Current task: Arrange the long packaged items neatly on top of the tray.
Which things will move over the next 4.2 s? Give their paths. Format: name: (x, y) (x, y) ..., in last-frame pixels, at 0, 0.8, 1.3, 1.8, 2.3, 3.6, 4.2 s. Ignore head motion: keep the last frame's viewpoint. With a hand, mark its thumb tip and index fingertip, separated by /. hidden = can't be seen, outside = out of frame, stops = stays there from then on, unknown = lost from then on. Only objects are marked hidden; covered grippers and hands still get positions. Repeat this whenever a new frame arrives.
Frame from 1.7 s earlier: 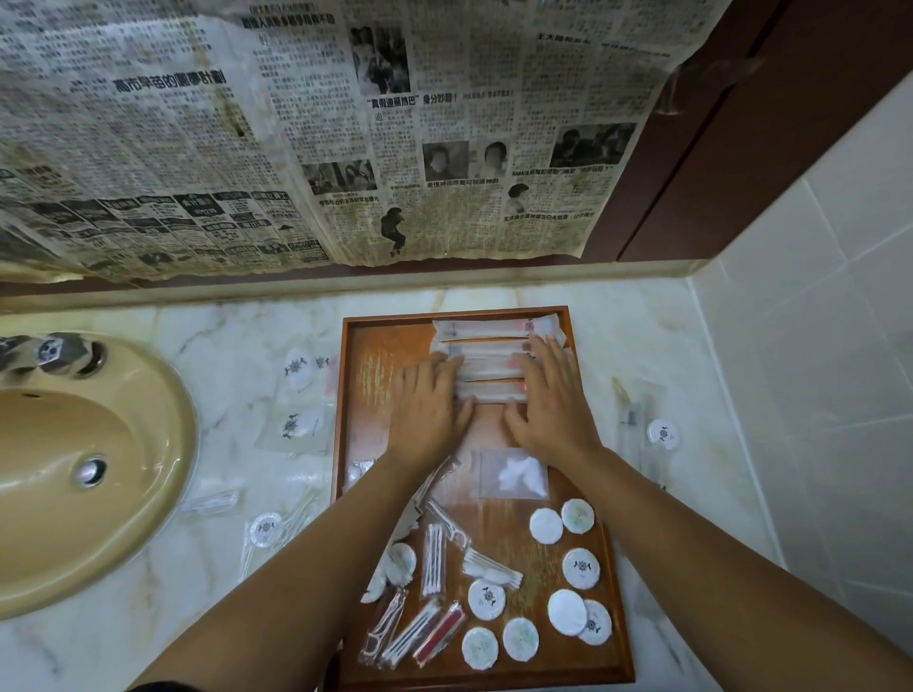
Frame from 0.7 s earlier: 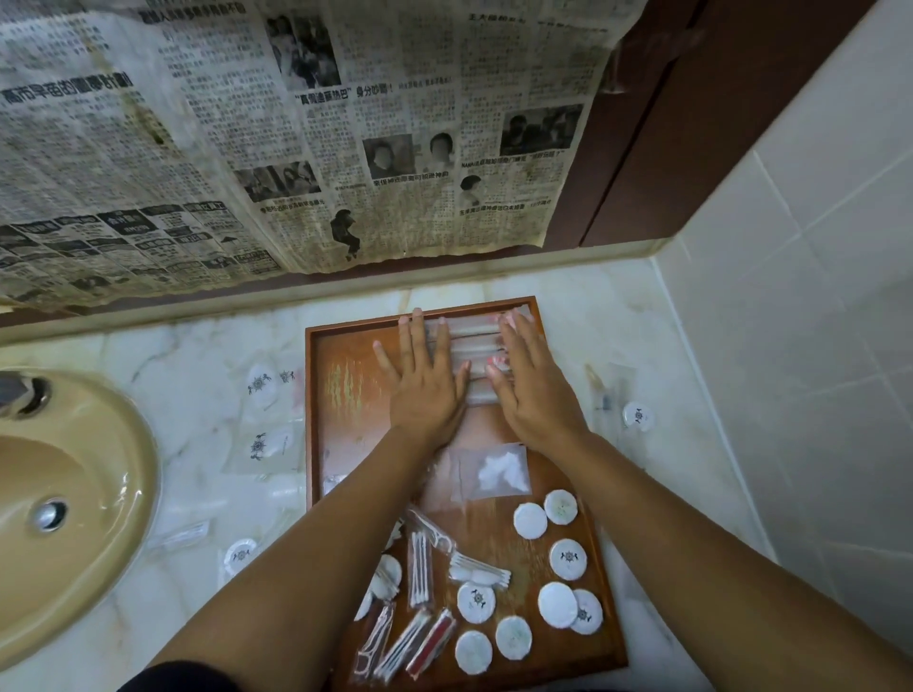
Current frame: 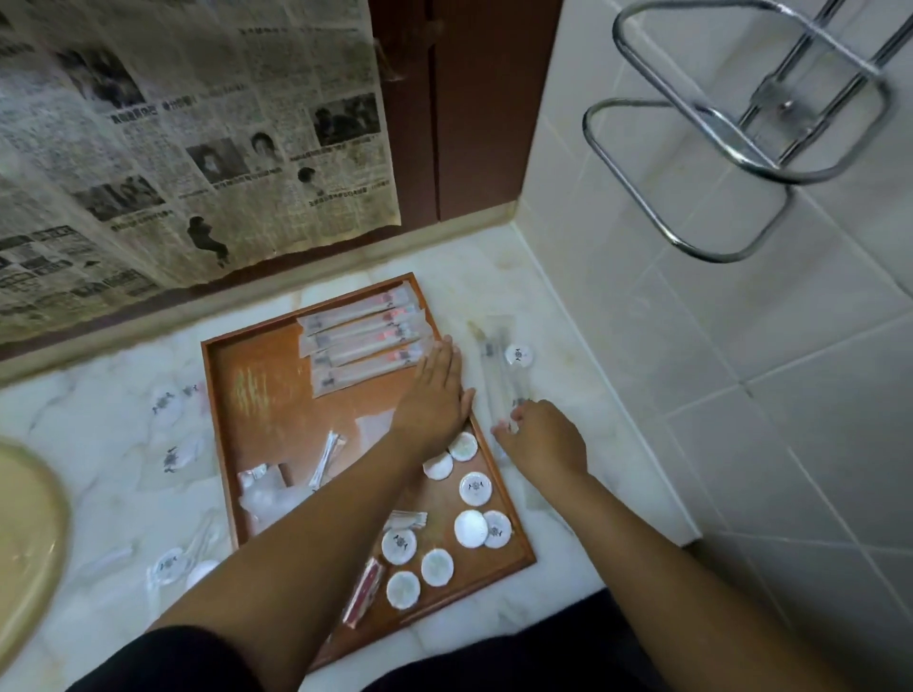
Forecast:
wrapped toothbrush: (496, 385) (401, 345) (365, 397) (376, 397) (377, 397) stops
left hand: (472, 387)/(452, 352) (402, 384)/(391, 353) (312, 415)/(309, 404) (324, 411)/(320, 407) (323, 406)/(324, 403) (328, 414)/(329, 412) (327, 421)/(327, 428)
right hand: (498, 422)/(514, 414) (473, 394)/(484, 395) (402, 385)/(399, 384) (422, 385)/(416, 381) (426, 375)/(420, 378) (431, 386)/(430, 399) (410, 382)/(408, 382)

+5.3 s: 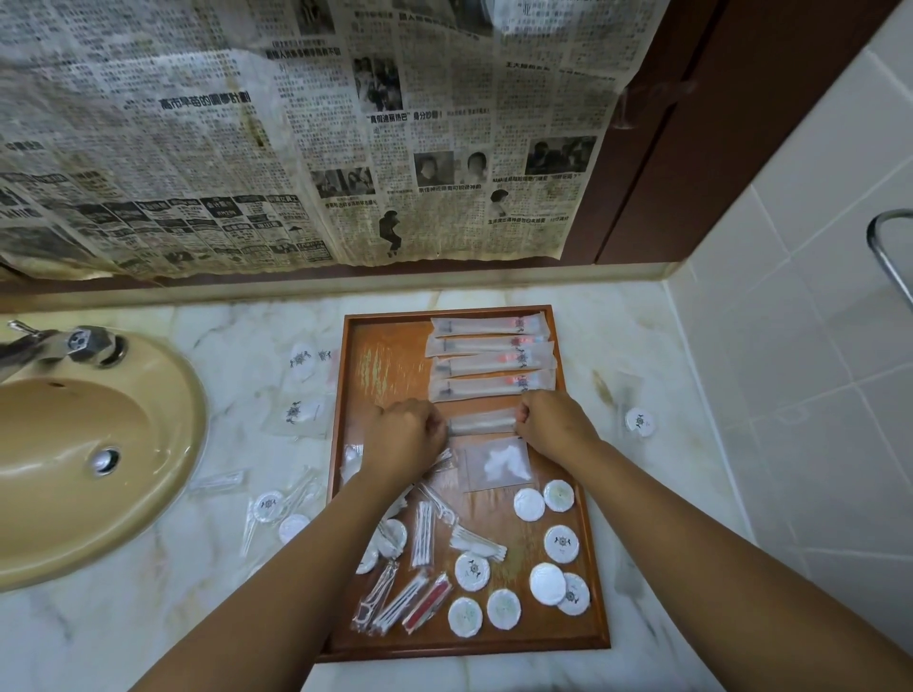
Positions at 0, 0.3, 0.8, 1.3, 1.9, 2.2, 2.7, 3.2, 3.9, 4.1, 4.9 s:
wrapped toothbrush: (482, 422) (485, 421) (490, 413) (485, 406) (477, 406) (476, 405) (477, 405) (482, 407) (491, 409) stops
wrapped white comb: (628, 564) (628, 564) (628, 564) (628, 564) (628, 564) (628, 564) (628, 564) (628, 564) (628, 564) (628, 564) (662, 498)
left hand: (434, 424)/(432, 431) (440, 428)/(435, 435) (445, 411)/(438, 411) (443, 406)/(437, 403) (440, 403)/(435, 401) (441, 404)/(433, 401) (467, 361)/(457, 326) (469, 364)/(458, 330) (586, 430)/(581, 388) (589, 430)/(579, 389) (589, 435)/(586, 397)
right hand: (523, 424)/(521, 426) (529, 415)/(524, 420) (532, 410)/(537, 405) (516, 406)/(528, 370) (491, 395)/(516, 356) (490, 397)/(510, 357) (481, 367)/(498, 329) (484, 363)/(506, 327) (636, 493)/(658, 482) (612, 507)/(646, 487) (670, 518)/(672, 532)

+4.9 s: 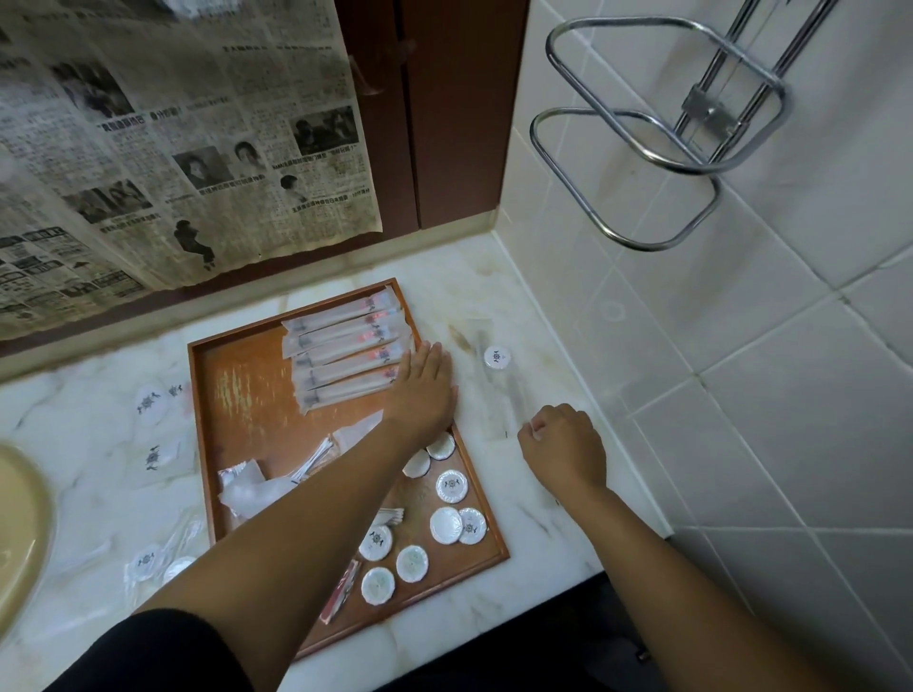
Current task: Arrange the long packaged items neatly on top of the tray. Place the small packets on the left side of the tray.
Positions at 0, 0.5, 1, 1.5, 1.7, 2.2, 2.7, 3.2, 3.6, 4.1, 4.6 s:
wrapped white comb: (522, 414) (554, 421) (537, 420) (496, 421) (416, 418) (252, 483) (249, 539) (219, 536) (219, 536) (219, 536) (232, 545)
wrapped white comb: (494, 388) (485, 388) (477, 394) (418, 413) (340, 421) (239, 502) (237, 497) (207, 544) (207, 544) (207, 544) (221, 536)
small cotton ball packet: (358, 431) (358, 431) (358, 431) (358, 431) (358, 431) (358, 431) (358, 431) (358, 453) (385, 508) (373, 522) (393, 520)
wrapped red nail file: (340, 592) (340, 592) (340, 592) (340, 592) (340, 592) (340, 592) (340, 592) (340, 592) (343, 597) (348, 602) (350, 607)
left hand: (451, 382)/(443, 350) (473, 407)/(488, 405) (451, 411)/(469, 417) (407, 417)/(412, 414) (339, 422)/(338, 413) (183, 472)/(163, 479) (208, 488)/(176, 464) (340, 480)/(325, 438) (354, 540)/(339, 494) (327, 541)/(317, 500) (172, 550)/(159, 530)
right hand: (531, 428)/(536, 439) (559, 409)/(557, 409) (541, 408)/(540, 414) (490, 405)/(488, 412) (416, 407)/(415, 412) (239, 477)/(233, 479) (260, 473)/(260, 450) (364, 467)/(364, 433) (393, 532)/(388, 488) (366, 545)/(359, 512) (239, 543)/(263, 527)

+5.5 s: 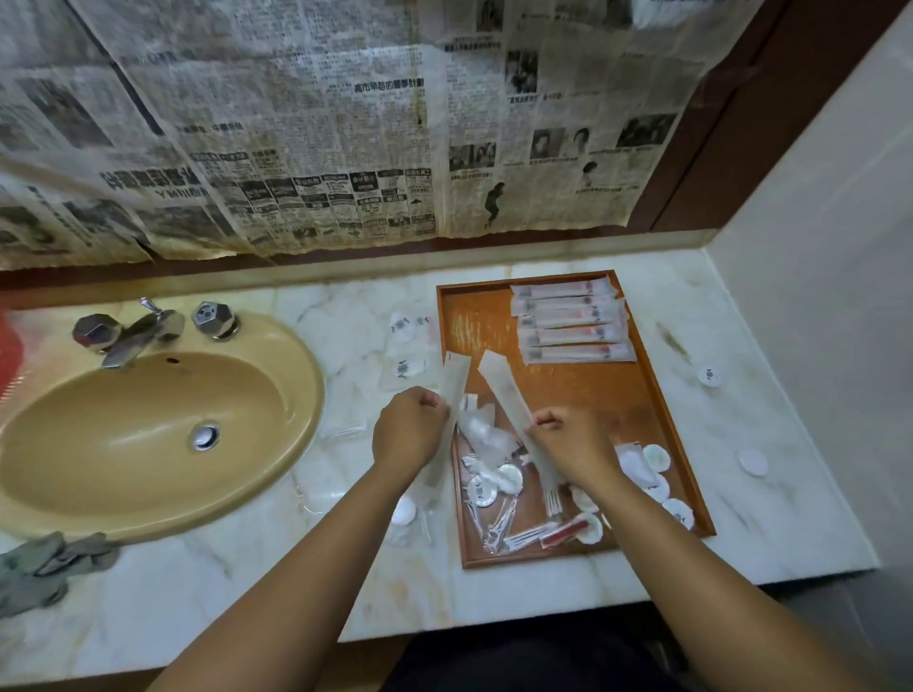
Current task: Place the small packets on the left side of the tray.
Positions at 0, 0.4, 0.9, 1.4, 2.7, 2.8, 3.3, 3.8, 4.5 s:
wrapped white comb: (519, 418) (583, 386) (587, 382) (596, 376) (647, 357) stops
wrapped white comb: (445, 417) (490, 388) (494, 392) (513, 390) (594, 403) (592, 404) (580, 410) (574, 414) (566, 415)
small cotton ball packet: (488, 435) (488, 435) (488, 435) (488, 435) hidden hidden hidden hidden (518, 433)
left hand: (439, 407)/(442, 411) (499, 369)/(500, 374) (510, 366)/(511, 374) (528, 366)/(530, 376) (554, 394)/(552, 378) (549, 401)/(552, 385) (528, 395)/(533, 390) (531, 417)/(525, 423) (528, 416)/(524, 412)
right hand: (529, 424)/(527, 428) (598, 384)/(598, 389) (607, 412)/(606, 403) (604, 416)/(598, 395) (651, 386)/(641, 379) (650, 386)/(640, 378) (641, 394)/(638, 390) (636, 425)/(629, 416) (623, 433)/(613, 416)

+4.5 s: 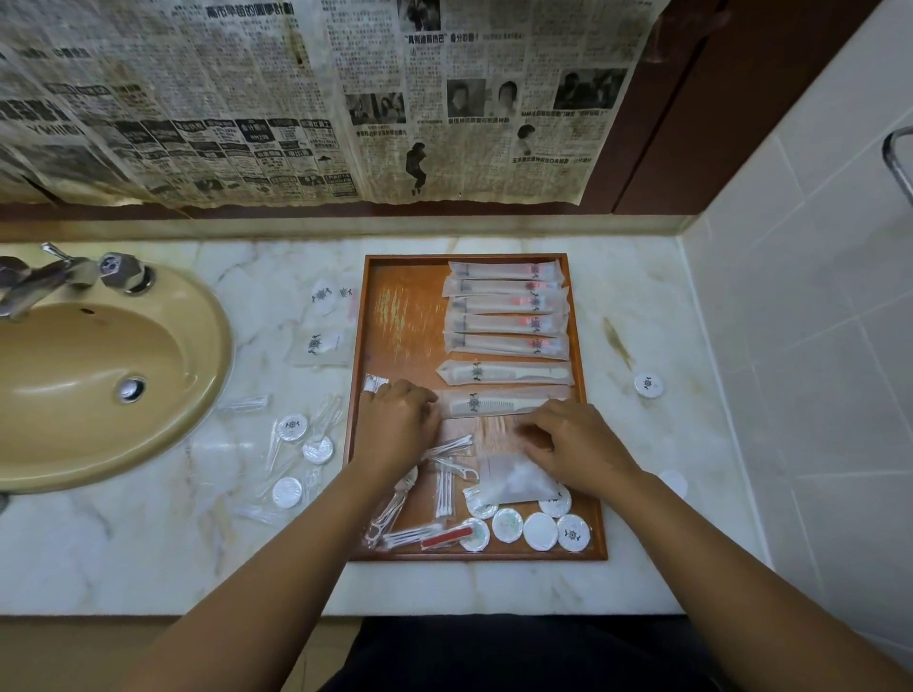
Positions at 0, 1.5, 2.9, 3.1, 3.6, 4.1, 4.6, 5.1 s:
small cotton ball packet: (516, 474) (392, 349) (317, 237) (278, 201) (278, 201) (278, 201) hidden hidden
small cotton ball packet: (414, 428) (357, 388) (320, 294) (349, 301) (378, 311) (384, 280) (387, 288) (390, 286)
left hand: (430, 411)/(427, 405) (358, 392)/(347, 373) (320, 302)/(304, 296) (336, 317)/(331, 301) (352, 330)/(349, 323) (358, 313)/(361, 309) (366, 302)/(370, 275) (373, 304)/(377, 272)
right hand: (523, 442)/(520, 422) (430, 353)/(432, 351) (380, 299)/(378, 279) (367, 259)/(376, 285) (398, 292)/(399, 291) (384, 275)/(394, 248) (392, 301)/(401, 269) (377, 309)/(394, 268)

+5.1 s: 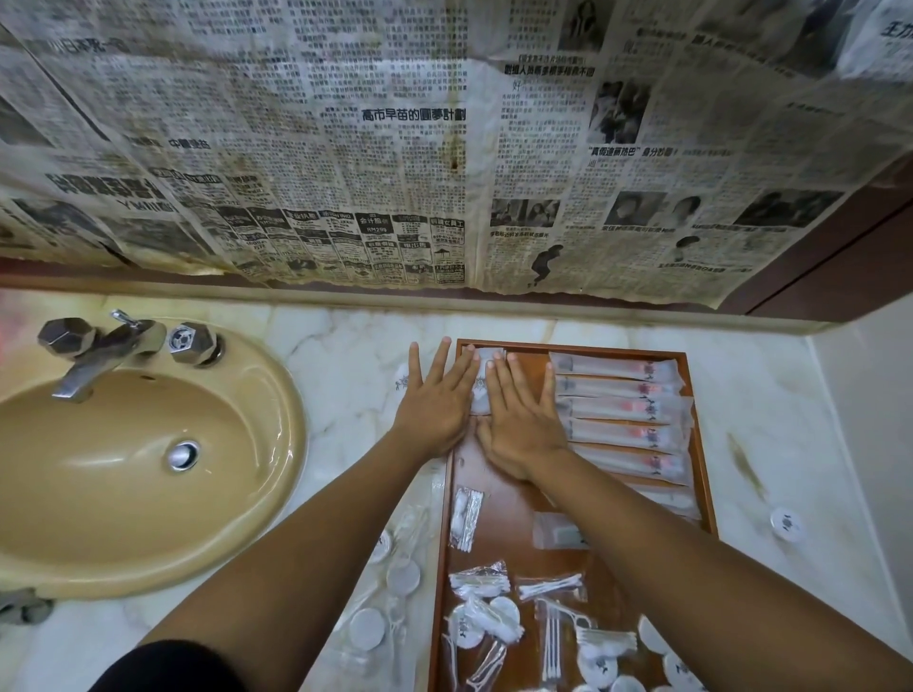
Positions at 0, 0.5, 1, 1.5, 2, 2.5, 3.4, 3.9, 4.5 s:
small frosted logo packet: hidden hidden hidden (415, 453) (445, 525) (484, 479) (483, 456) stops
left hand: (469, 403)/(471, 361) (453, 410)/(451, 381) (415, 459)/(399, 413) (402, 491)/(404, 418) (434, 543)/(447, 462) (455, 455)/(455, 460) (460, 455)/(454, 447) (458, 472)/(457, 445) (395, 400)/(415, 372)
right hand: (477, 413)/(495, 362) (491, 430)/(494, 390) (460, 538)/(459, 483) (473, 552)/(465, 494) (469, 486)/(473, 471) (512, 497)/(516, 479) (505, 453)/(510, 431) (478, 489)/(484, 447) (478, 481)/(475, 435)

